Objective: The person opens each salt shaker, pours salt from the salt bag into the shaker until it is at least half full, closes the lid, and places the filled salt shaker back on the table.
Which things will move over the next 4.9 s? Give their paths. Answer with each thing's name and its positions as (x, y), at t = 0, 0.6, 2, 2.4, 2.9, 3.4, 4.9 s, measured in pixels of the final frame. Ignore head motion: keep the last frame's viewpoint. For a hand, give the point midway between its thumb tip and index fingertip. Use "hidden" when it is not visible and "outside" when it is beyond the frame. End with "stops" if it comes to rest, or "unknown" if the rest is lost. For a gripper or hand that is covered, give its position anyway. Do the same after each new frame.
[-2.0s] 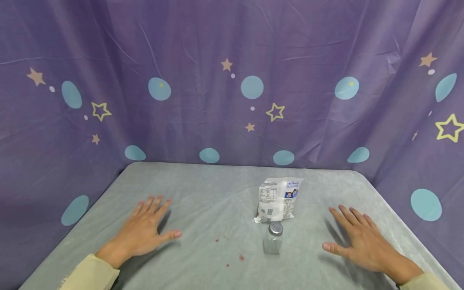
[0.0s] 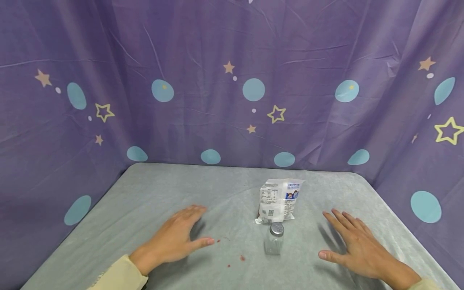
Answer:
left hand: (204, 223) (214, 229) (238, 233) (246, 233) (255, 233) (263, 233) (269, 244)
right hand: (316, 232) (315, 233) (310, 239) (309, 242) (309, 245) (308, 247) (304, 249)

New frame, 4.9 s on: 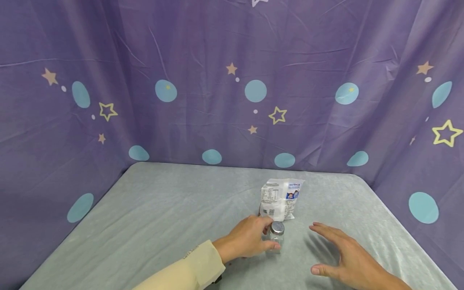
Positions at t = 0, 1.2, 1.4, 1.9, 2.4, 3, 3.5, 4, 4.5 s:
clear glass salt shaker: (274, 241) (262, 246) (260, 247) (256, 251) (252, 256) (251, 260) stops
perforated metal shaker lid: (278, 227) (265, 233) (263, 235) (258, 238) (254, 242) (253, 247) stops
left hand: (270, 242) (260, 247) (258, 249) (254, 253) (250, 258) (250, 262) (251, 261) (251, 262) (248, 265)
right hand: (305, 248) (303, 247) (302, 247) (298, 247) (293, 248) (288, 248) (282, 250) (276, 252) (270, 254)

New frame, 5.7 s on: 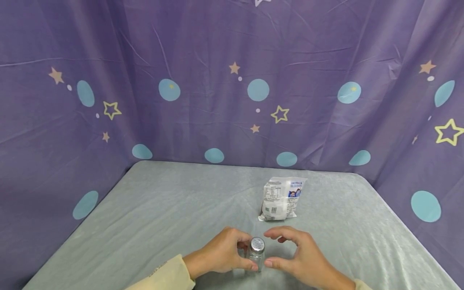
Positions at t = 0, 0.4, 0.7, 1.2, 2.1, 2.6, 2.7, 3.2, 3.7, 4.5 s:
perforated metal shaker lid: (257, 244) (258, 244) (259, 244) (259, 244) (270, 245) stops

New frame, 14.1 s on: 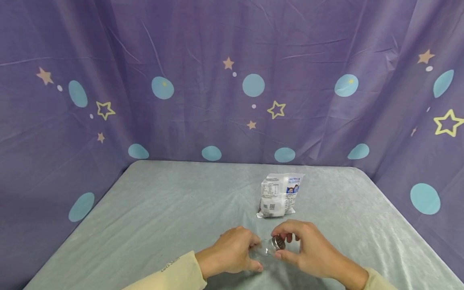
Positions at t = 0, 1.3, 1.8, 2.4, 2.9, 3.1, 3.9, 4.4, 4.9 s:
perforated metal shaker lid: (278, 242) (295, 237) (299, 243) (301, 256) (302, 262) stops
right hand: (267, 247) (284, 243) (290, 248) (293, 261) (295, 268) (295, 269) (295, 265) stops

